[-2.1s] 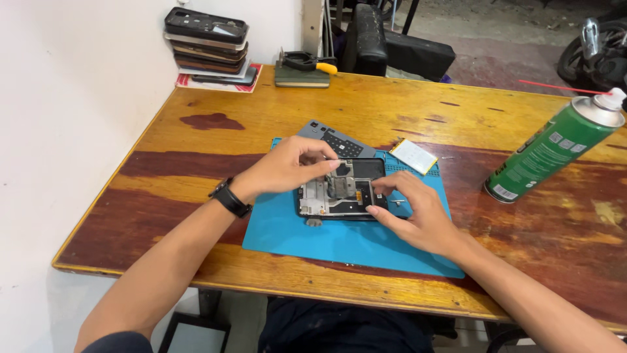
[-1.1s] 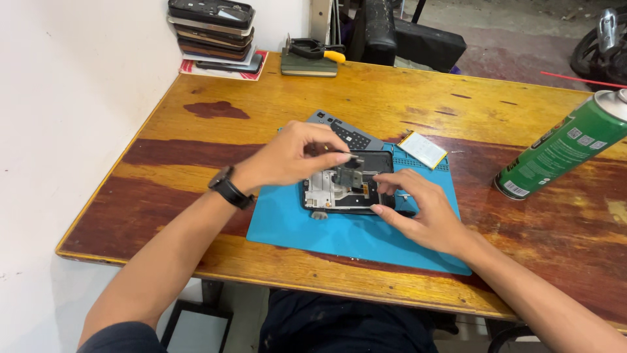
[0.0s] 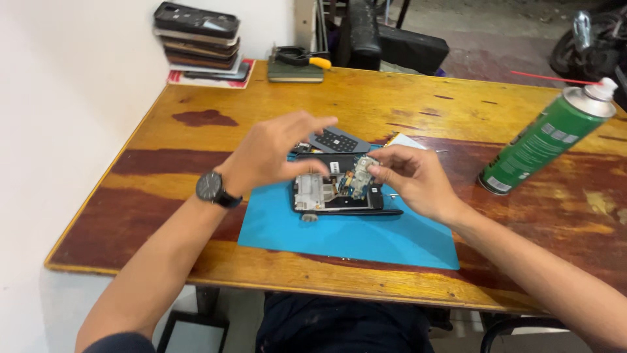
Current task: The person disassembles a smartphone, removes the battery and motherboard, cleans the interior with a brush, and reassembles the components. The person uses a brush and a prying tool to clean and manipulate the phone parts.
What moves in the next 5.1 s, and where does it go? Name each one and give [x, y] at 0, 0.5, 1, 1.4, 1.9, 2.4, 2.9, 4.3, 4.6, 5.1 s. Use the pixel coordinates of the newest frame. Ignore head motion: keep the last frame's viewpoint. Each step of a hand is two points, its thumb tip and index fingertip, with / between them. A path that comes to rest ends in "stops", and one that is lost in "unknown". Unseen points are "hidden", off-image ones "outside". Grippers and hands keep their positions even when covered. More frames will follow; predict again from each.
smartphone motherboard: [360, 178] [315, 182] [309, 187] stops
left hand: [325, 171]/[334, 123] [314, 163]/[300, 165] [312, 165]/[307, 162] [312, 169]/[303, 164] [305, 171]/[300, 166] [306, 174]/[301, 168] [304, 174]/[297, 167] [300, 184]/[295, 172] [300, 186]/[297, 171] [301, 176]/[287, 164]
right hand: [372, 169]/[365, 158] [329, 172]/[323, 165] [322, 175]/[316, 167] [321, 173]/[314, 167] [313, 185]/[311, 171] [313, 188]/[312, 172] [310, 197]/[309, 171] [311, 203]/[309, 172] stops

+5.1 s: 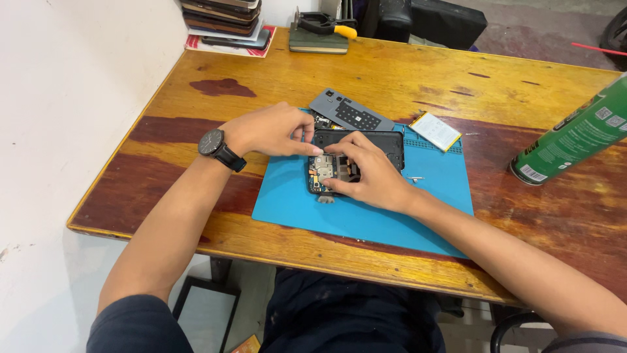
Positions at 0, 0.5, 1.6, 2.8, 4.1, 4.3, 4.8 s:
smartphone motherboard: [322, 170] [323, 170] [346, 114] [336, 116] [338, 124] stops
opened smartphone frame with orange flex cable: [349, 175] [349, 175] [356, 145] [347, 147] [353, 155] stops
left hand: [317, 157]/[303, 144] [316, 164]/[297, 159] [354, 121]/[355, 120] [358, 124]/[347, 112] [359, 129]/[353, 119] [360, 127]/[351, 123] [359, 130]/[351, 126]
right hand: [326, 185]/[327, 152] [327, 188]/[335, 144] [372, 126]/[367, 116] [370, 133]/[363, 130] [371, 133]/[370, 136] [369, 134]/[370, 139] [369, 137]/[369, 142]

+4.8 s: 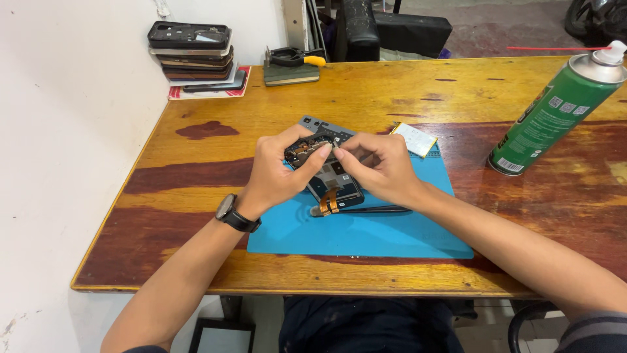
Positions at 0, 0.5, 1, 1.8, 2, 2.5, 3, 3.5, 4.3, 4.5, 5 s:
smartphone motherboard: [309, 150] [311, 150] [308, 152] [309, 153] [311, 157] [309, 160] [307, 159] [307, 160] [309, 165] stops
left hand: [326, 149]/[319, 147] [328, 153]/[322, 147] [326, 152]/[320, 149] [328, 153]/[319, 149] [330, 156]/[317, 152] [330, 156]/[316, 155] [327, 156]/[314, 154] [326, 157]/[314, 156] [328, 161]/[318, 161] stops

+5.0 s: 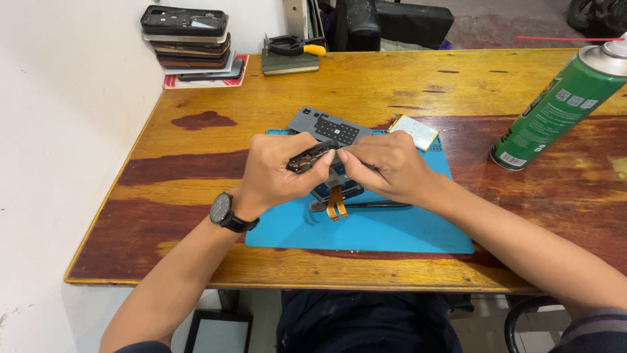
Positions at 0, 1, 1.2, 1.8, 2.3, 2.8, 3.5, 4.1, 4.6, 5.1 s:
smartphone motherboard: [310, 159] [327, 155] [326, 147] [327, 150] [341, 134] [341, 131] [340, 137] [340, 137] [339, 134] [334, 130]
opened smartphone frame with orange flex cable: [333, 175] [342, 173] [339, 169] [340, 170] [345, 160] [345, 158] [345, 161] [345, 161] [345, 160] [339, 159]
left hand: [331, 155]/[321, 154] [343, 161]/[338, 147] [341, 153]/[336, 134] [332, 151]/[333, 139] [339, 153]/[333, 119] [338, 150]/[332, 113] [330, 140]/[330, 128] [328, 138]/[329, 126] [337, 148]/[332, 124] [330, 139]/[319, 134]
right hand: [343, 156]/[346, 161] [339, 148]/[340, 135] [345, 142]/[341, 128] [343, 147]/[343, 132] [351, 122]/[352, 114] [356, 119]/[353, 112] [350, 127]/[352, 118] [350, 128]/[351, 119] [352, 125]/[352, 117] [357, 129]/[355, 102]

